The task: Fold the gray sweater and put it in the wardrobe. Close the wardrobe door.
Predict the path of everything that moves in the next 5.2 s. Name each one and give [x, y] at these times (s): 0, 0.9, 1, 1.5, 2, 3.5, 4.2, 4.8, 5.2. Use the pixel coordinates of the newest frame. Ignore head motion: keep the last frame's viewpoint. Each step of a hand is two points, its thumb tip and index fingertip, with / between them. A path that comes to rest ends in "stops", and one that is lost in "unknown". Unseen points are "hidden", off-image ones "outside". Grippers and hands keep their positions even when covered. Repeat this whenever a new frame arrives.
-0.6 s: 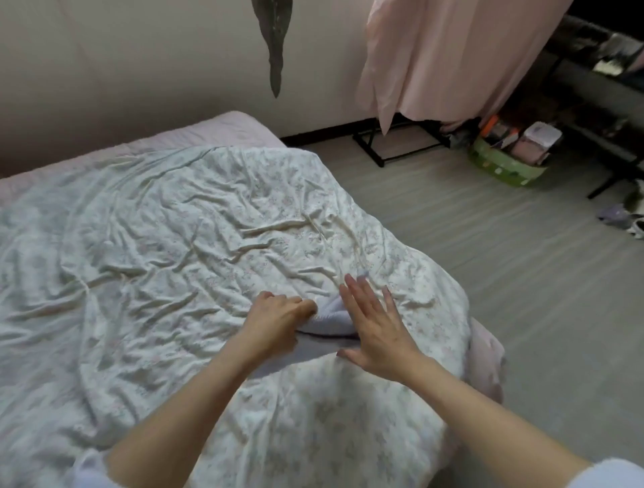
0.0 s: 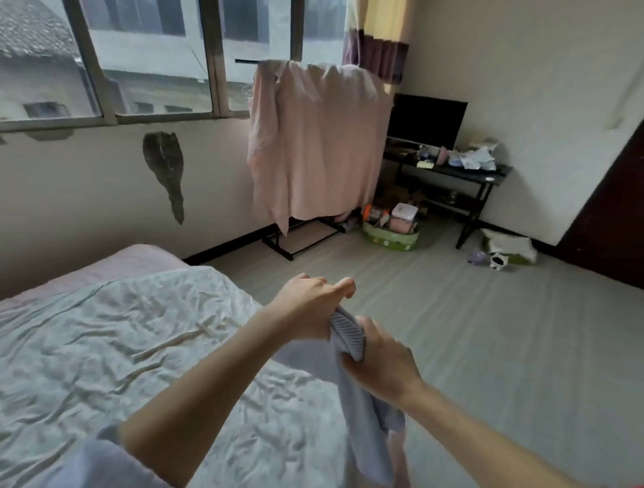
gray sweater: [347, 372] outside outside hidden hidden hidden hidden hidden hidden
left hand: [340, 319]/[352, 284] outside outside unknown
right hand: [340, 343]/[348, 317] outside outside unknown

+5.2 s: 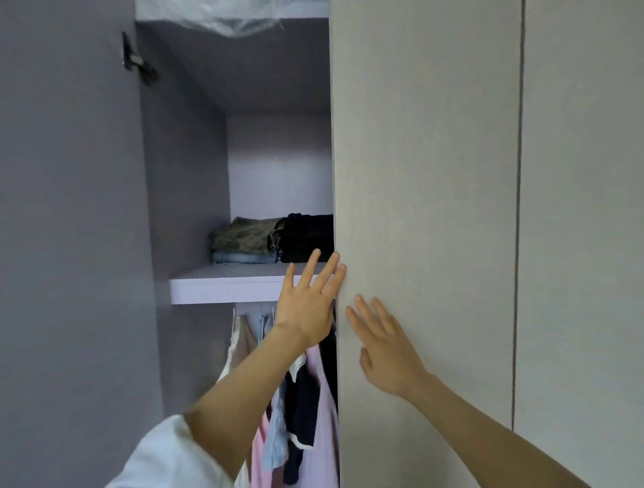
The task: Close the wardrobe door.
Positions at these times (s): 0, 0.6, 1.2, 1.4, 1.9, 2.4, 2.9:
plain white wardrobe door: [428, 236] [342, 446] stops
wardrobe door with long black handle: [72, 241] [72, 241] [72, 241] [72, 241] [21, 316] [178, 300] [229, 274]
left hand: [330, 301]/[339, 260] [323, 291]/[328, 260] outside/[20, 483] outside outside [178, 380]/[195, 342] [290, 343]/[298, 299]
right hand: [364, 345]/[349, 303] [352, 321]/[339, 304] outside outside outside [199, 407]/[203, 344] [307, 332]/[321, 297]

